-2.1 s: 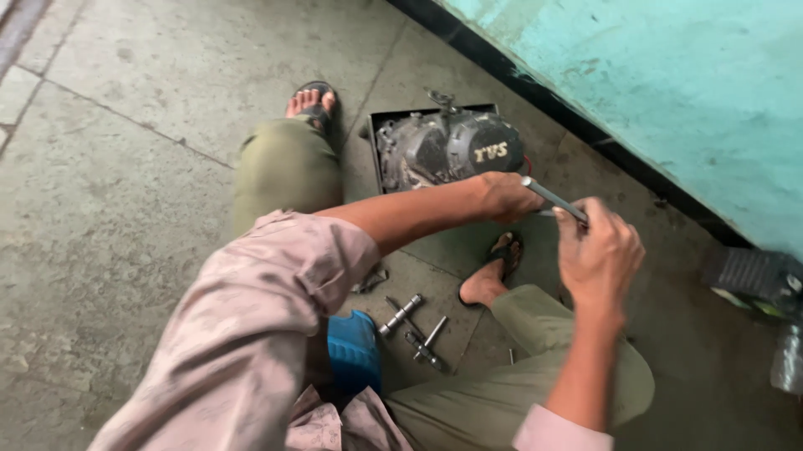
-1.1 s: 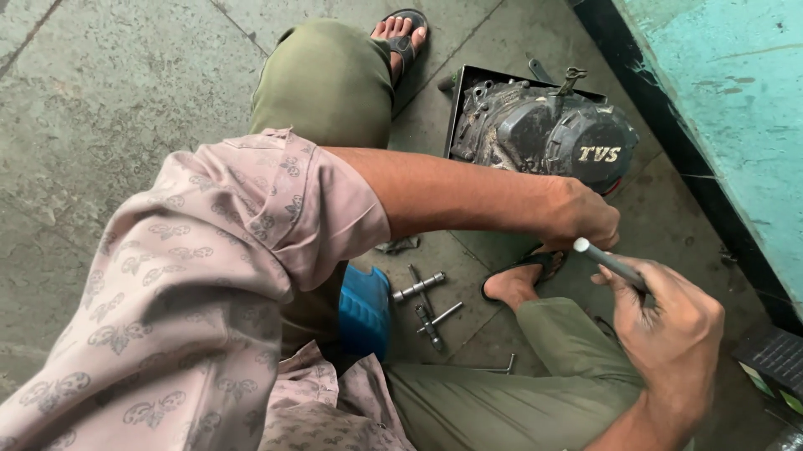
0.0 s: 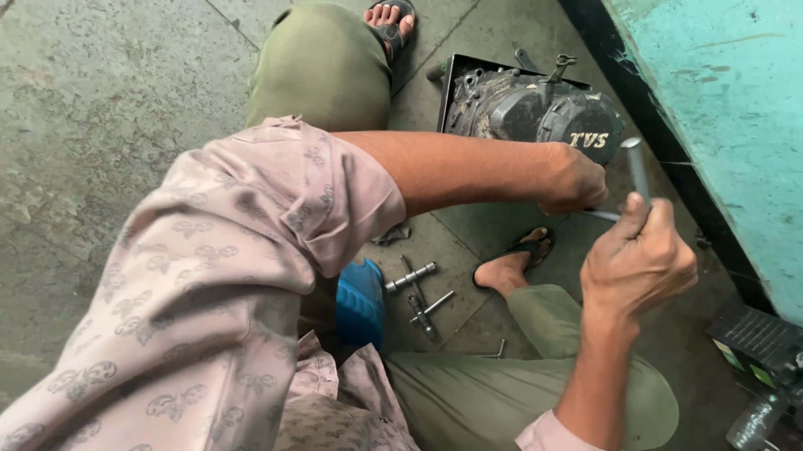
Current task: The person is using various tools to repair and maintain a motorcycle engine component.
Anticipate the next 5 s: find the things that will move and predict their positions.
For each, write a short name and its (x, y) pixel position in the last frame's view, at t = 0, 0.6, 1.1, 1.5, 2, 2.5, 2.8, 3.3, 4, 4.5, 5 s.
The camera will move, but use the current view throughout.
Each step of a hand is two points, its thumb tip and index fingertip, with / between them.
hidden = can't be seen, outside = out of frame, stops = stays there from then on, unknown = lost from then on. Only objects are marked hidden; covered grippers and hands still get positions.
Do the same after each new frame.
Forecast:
long steel T-handle socket wrench: (625, 213) (643, 232) (693, 289) (662, 266) (647, 209) (556, 224) (557, 191) (567, 267) (572, 263) (574, 257) (596, 249)
left hand: (559, 204)/(569, 200) (544, 258)/(551, 254) (531, 242)/(537, 238) (567, 242)/(571, 237) (637, 223)/(636, 216) (567, 282)/(582, 224) (562, 191)/(554, 179) (545, 198)/(528, 174) (542, 180)/(530, 162) (557, 210)/(528, 160) (563, 200)/(540, 156)
right hand: (633, 198)/(627, 224) (607, 212)/(623, 205) (684, 260)/(675, 242) (639, 243)/(634, 225) (614, 217)/(621, 223) (658, 295)/(618, 251) (676, 264)/(640, 228) (604, 227)/(558, 192) (613, 215)/(567, 180) (599, 218)/(562, 185) (600, 194)/(572, 170)

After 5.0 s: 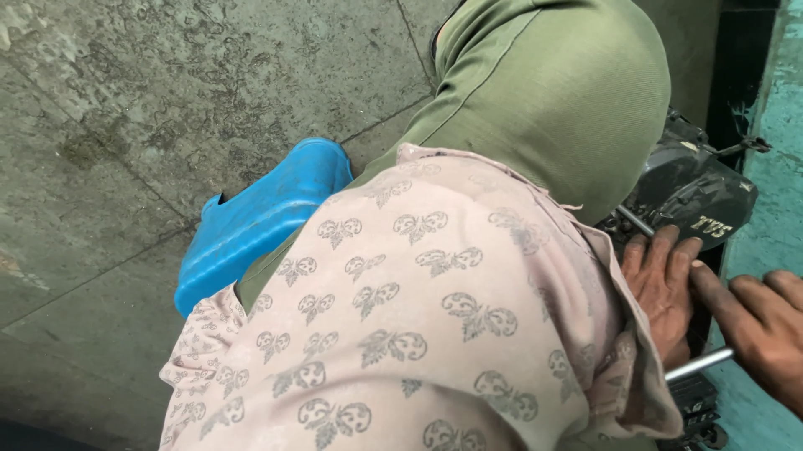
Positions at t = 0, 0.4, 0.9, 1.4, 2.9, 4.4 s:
long steel T-handle socket wrench: (696, 361) (692, 333) (700, 305) (724, 200) (773, 214) (760, 162)
left hand: (686, 295)/(691, 241) (689, 264)/(685, 234) (727, 235)/(704, 231) (776, 196)/(750, 175) (743, 245)/(764, 187) outside
right hand: (718, 301)/(706, 265) (696, 280)/(694, 246) (721, 282)/(714, 239) (752, 278)/(767, 227) (780, 254)/outside outside

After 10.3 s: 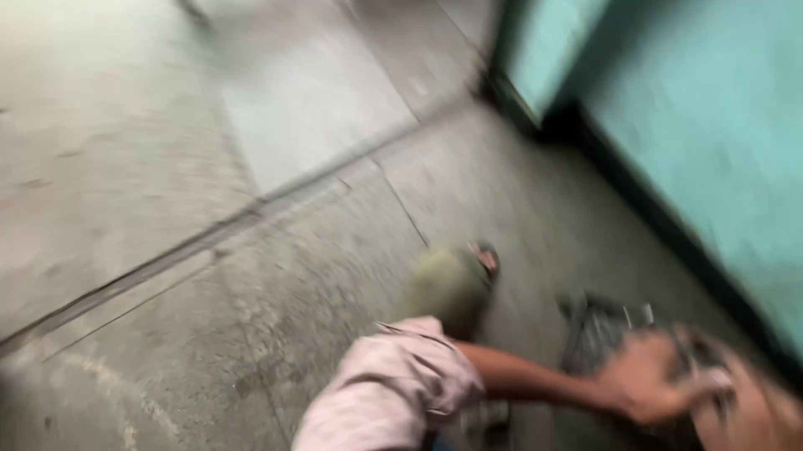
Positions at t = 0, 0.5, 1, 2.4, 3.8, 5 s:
long steel T-handle socket wrench: (703, 370) (722, 342) (739, 319) (727, 313) (684, 279) (721, 308)
left hand: (709, 376)/(697, 355) (696, 348)/(656, 272) (741, 371)/(691, 282) (726, 354)/(714, 298) (775, 221)/(796, 243) (745, 278)/(754, 306)

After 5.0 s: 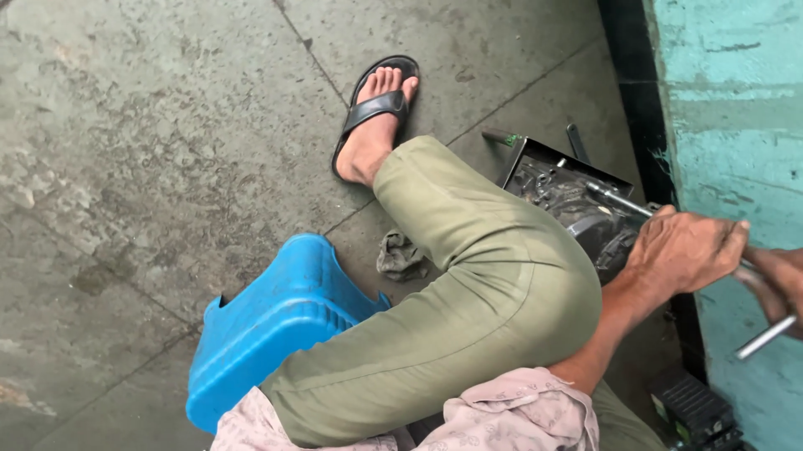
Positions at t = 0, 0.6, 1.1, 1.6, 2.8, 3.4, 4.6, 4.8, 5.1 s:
long steel T-handle socket wrench: (665, 222) (712, 228) (758, 230) (744, 262) (769, 280) (753, 273) (756, 292) (745, 287) (773, 308)
left hand: (743, 230)/(721, 248) (722, 192)/(712, 207) (748, 203)/(741, 194) (787, 326)/outside (759, 281)/(771, 264) (745, 267)/(766, 242) (736, 288)/(736, 283) (735, 281)/(739, 280) (774, 299)/(760, 297)
right hand: (745, 271)/(738, 249) (733, 239)/(719, 232) (738, 227)/(730, 246) (800, 328)/(801, 312) (783, 296)/(780, 276) (766, 265)/(770, 278) (777, 307)/(784, 313) (783, 314)/(794, 308) outside

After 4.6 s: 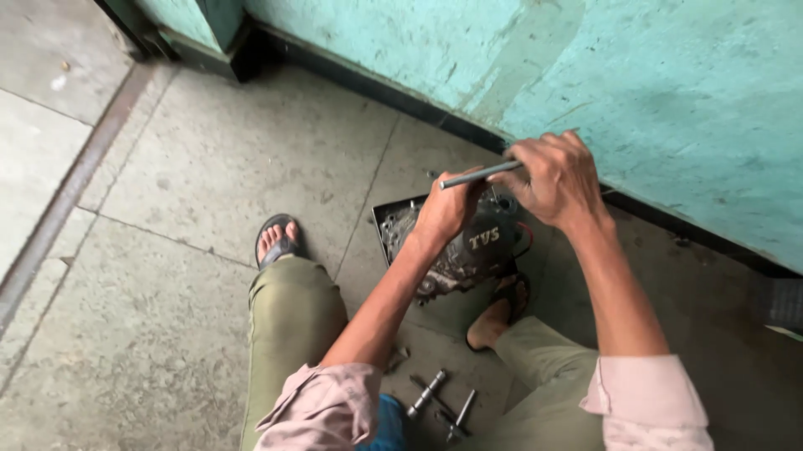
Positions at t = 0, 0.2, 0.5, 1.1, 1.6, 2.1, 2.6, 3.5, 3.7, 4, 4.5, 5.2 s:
long steel T-handle socket wrench: (489, 174) (481, 178) (516, 170) (555, 165) (549, 177) (555, 178) (563, 170) (561, 143) (574, 179) (560, 167) (534, 170) (579, 150)
left hand: (486, 181)/(487, 177) (485, 177)/(492, 173) (518, 163)/(515, 168) (548, 177)/(549, 177) (543, 193)/(541, 189) (541, 190)/(537, 188) (547, 189)/(554, 181) (540, 182)/(538, 180) (535, 185)/(532, 184) (528, 183)/(528, 180) (515, 188)/(517, 186) (558, 187)/(560, 178)
right hand: (491, 175)/(516, 169) (510, 172)/(505, 164) (554, 163)/(548, 153) (582, 169)/(583, 159) (576, 179)/(580, 172) (575, 179)/(578, 172) (585, 179)/(586, 167) (562, 146)/(568, 172) (600, 137)/(605, 129) (585, 161)/(590, 135) (545, 178)/(573, 175) (591, 163)/(613, 159)

